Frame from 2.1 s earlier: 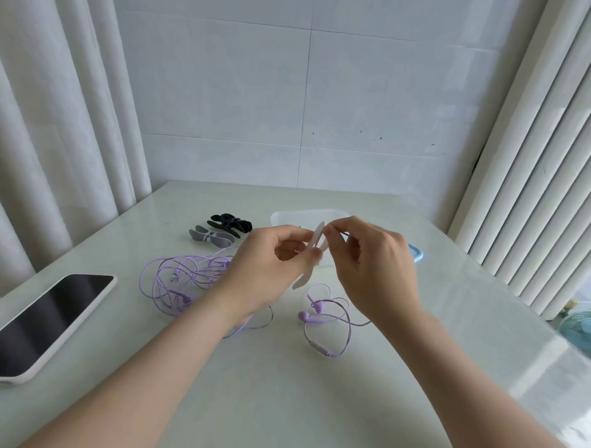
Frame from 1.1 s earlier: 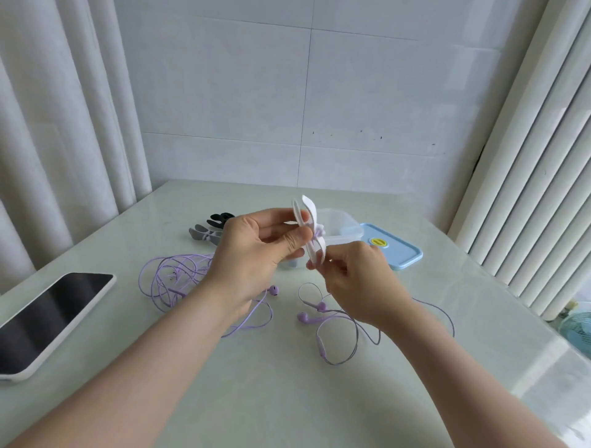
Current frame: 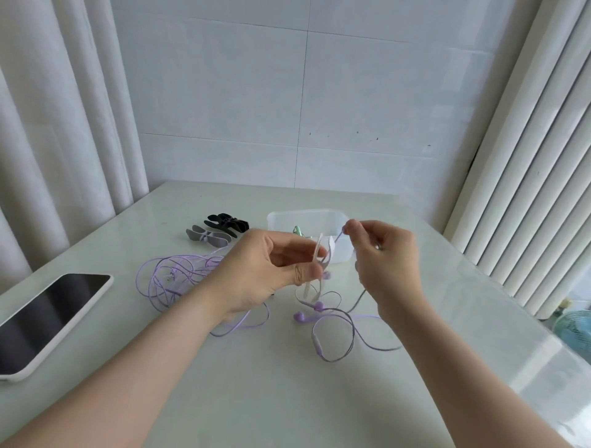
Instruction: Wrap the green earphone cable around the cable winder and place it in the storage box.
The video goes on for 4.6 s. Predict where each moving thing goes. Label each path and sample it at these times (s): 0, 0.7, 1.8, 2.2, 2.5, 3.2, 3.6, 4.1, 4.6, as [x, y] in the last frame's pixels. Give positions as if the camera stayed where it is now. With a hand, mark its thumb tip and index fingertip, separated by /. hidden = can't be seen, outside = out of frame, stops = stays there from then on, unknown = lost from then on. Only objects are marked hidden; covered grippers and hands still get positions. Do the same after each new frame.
white cable winder: [319, 265] [271, 237] [284, 236] [308, 257] [313, 239] [295, 251] [302, 256] [323, 260] [281, 232]
purple earphones: [331, 317] [323, 330] [326, 324] [328, 314] [332, 314] [319, 316] [329, 311] [329, 305] [315, 315]
left hand: [318, 267]/[322, 253] [275, 231]/[271, 228] [277, 226]/[285, 230] [308, 254]/[318, 248] [307, 235]/[317, 225] [296, 234]/[298, 245] [315, 256]/[313, 244] [321, 274]/[323, 255] [286, 225]/[279, 228]
right hand: [351, 221]/[343, 235] [296, 268]/[298, 289] [301, 269]/[303, 291] [349, 214]/[343, 237] [345, 237]/[338, 256] [310, 244]/[303, 261] [321, 228]/[322, 255] [335, 237]/[343, 257] [302, 268]/[309, 293]

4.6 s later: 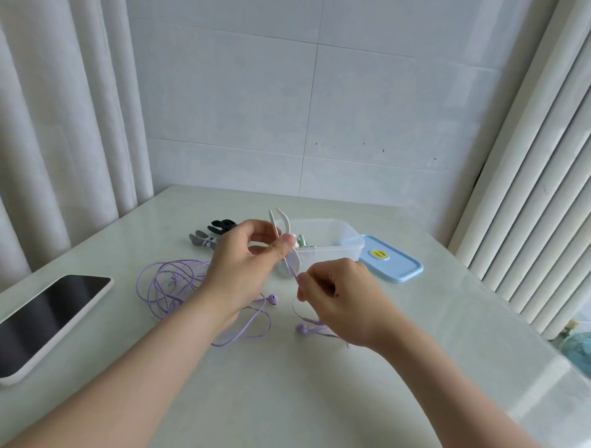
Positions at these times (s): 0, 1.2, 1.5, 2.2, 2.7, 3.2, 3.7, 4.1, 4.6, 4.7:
white cable winder: [285, 240] [307, 248] [293, 248] [323, 276] [295, 244] [318, 266] [303, 247] [296, 250] [322, 280] [328, 271]
purple earphones: [318, 327] [330, 335] [331, 335] [338, 329] [332, 334] [340, 335] [328, 333] [328, 332] [325, 280] [331, 276]
left hand: [291, 233]/[283, 236] [302, 239]/[303, 241] [296, 239]/[292, 241] [320, 280]/[326, 268] [288, 235]/[292, 233] [317, 272]/[323, 265] [299, 244]/[306, 238] [300, 247]/[299, 241] [322, 284]/[330, 273] [323, 275]/[329, 263]
right hand: [306, 277]/[312, 304] [330, 272]/[329, 289] [310, 284]/[317, 302] [348, 234]/[338, 250] [312, 280]/[301, 292] [341, 233]/[327, 256] [323, 265]/[324, 292] [315, 260]/[313, 283] [344, 230]/[364, 262] [351, 232]/[359, 266]

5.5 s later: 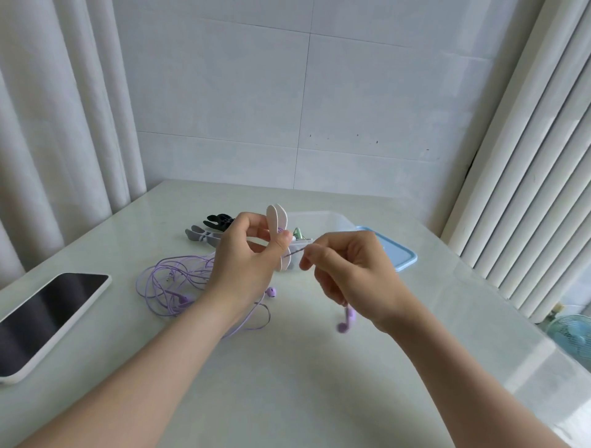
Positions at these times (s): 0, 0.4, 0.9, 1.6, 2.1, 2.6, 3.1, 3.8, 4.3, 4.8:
white cable winder: [280, 236] [315, 267] [295, 242] [314, 272] [309, 245] [282, 229] [298, 260] [314, 258] [303, 248] [329, 236]
purple earphones: [286, 251] [319, 266] [297, 244] [312, 277] [309, 244] [281, 227] [299, 263] [313, 259] [301, 249] [331, 235]
left hand: [286, 229]/[277, 228] [314, 254]/[324, 255] [291, 232]/[293, 240] [316, 259]/[323, 259] [296, 237]/[313, 247] [270, 214]/[284, 230] [303, 251]/[303, 249] [308, 242]/[314, 250] [290, 233]/[299, 242] [295, 251]/[314, 251]
right hand: [314, 251]/[310, 273] [355, 211]/[347, 231] [318, 265]/[327, 290] [340, 226]/[342, 249] [336, 247]/[342, 283] [296, 266]/[295, 288] [320, 247]/[317, 260] [321, 253]/[312, 276] [293, 261]/[291, 256] [327, 242]/[316, 242]

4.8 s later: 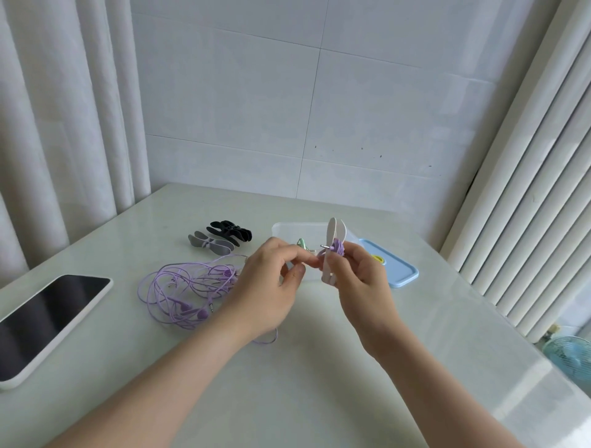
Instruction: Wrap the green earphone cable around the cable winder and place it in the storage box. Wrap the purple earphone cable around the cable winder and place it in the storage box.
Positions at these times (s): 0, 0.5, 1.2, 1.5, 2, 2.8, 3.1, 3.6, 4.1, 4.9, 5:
white cable winder: [334, 249] [336, 218] hidden hidden hidden [311, 249] stops
purple earphones: [337, 248] [337, 221] hidden hidden hidden [315, 249] stops
tangled bunch of purple earphones: [189, 294] [189, 294] [189, 294] [189, 294] [189, 294] [260, 302] [270, 301] [271, 303] [257, 298] [263, 300] [263, 298]
left hand: [300, 263]/[319, 263] [276, 270]/[288, 237] [275, 264]/[288, 241] [277, 265]/[286, 237] [223, 255]/[251, 233] [286, 278]/[275, 285] [274, 282]/[273, 263] [264, 278]/[281, 274] [243, 256]/[248, 256] [251, 256]/[275, 274] [258, 253]/[270, 272]
right hand: [332, 255]/[322, 254] [334, 225]/[327, 226] [301, 237]/[305, 247] [309, 247]/[318, 253] [294, 257]/[290, 258] [320, 259]/[319, 263] [324, 246]/[318, 253] [324, 283]/[316, 270] [316, 287]/[306, 281] [342, 272]/[331, 265] [347, 280]/[340, 284]

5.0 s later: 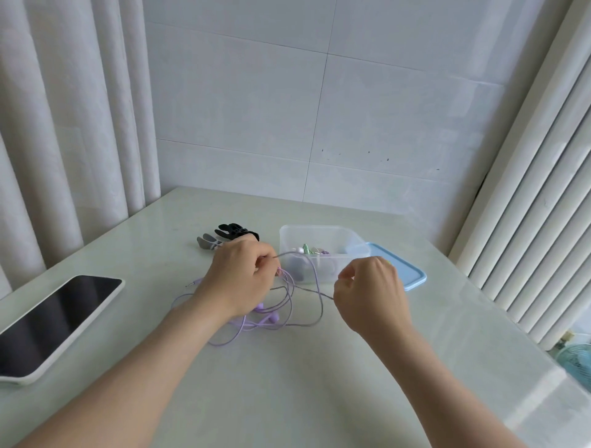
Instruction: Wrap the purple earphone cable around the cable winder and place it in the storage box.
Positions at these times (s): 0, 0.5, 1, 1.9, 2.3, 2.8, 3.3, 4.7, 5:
tangled bunch of purple earphones: [272, 300] [264, 301] [265, 305] [281, 291] [278, 290] [271, 286] [282, 293] [286, 294] [288, 296]
left hand: [266, 255]/[277, 275] [280, 244]/[285, 262] [279, 249]/[289, 271] [295, 271]/[269, 244] [238, 280]/[261, 247] [218, 279]/[253, 253] [242, 293]/[275, 252] [268, 276]/[278, 260] [283, 282]/[278, 260]
right hand: [354, 283]/[347, 287] [313, 266]/[300, 267] [302, 271]/[300, 280] [323, 251]/[323, 246] [344, 261]/[337, 241] [364, 250]/[347, 247] [379, 230]/[360, 261] [372, 288]/[366, 286] [322, 294]/[318, 273]

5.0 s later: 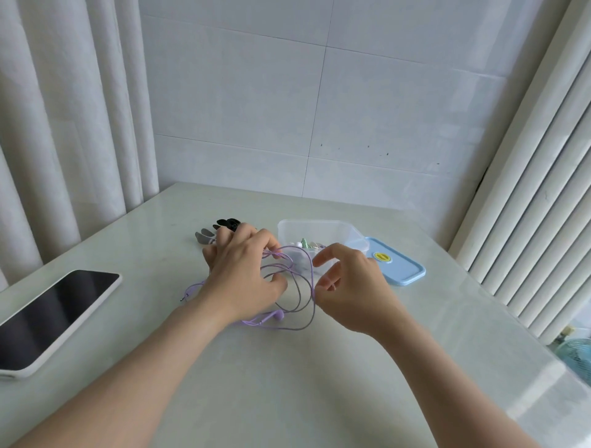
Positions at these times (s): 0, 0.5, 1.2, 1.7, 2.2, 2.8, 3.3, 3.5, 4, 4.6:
tangled bunch of purple earphones: [285, 289] [283, 300] [283, 296] [277, 303] [285, 304] [273, 283] [283, 298] [283, 301] [291, 291] [289, 296]
left hand: [281, 275]/[276, 254] [257, 270]/[283, 239] [295, 245]/[300, 250] [278, 236]/[271, 238] [301, 245]/[292, 243] [222, 259]/[246, 242] [263, 228]/[278, 229] [268, 218]/[277, 236] [309, 255]/[296, 245] [308, 257]/[297, 254]
right hand: [319, 287]/[315, 266] [298, 281]/[291, 274] [310, 252]/[305, 256] [337, 252]/[315, 244] [326, 244]/[321, 251] [347, 247]/[346, 229] [322, 290]/[309, 281] [325, 284]/[318, 289] [329, 248]/[323, 257] [323, 271]/[323, 272]

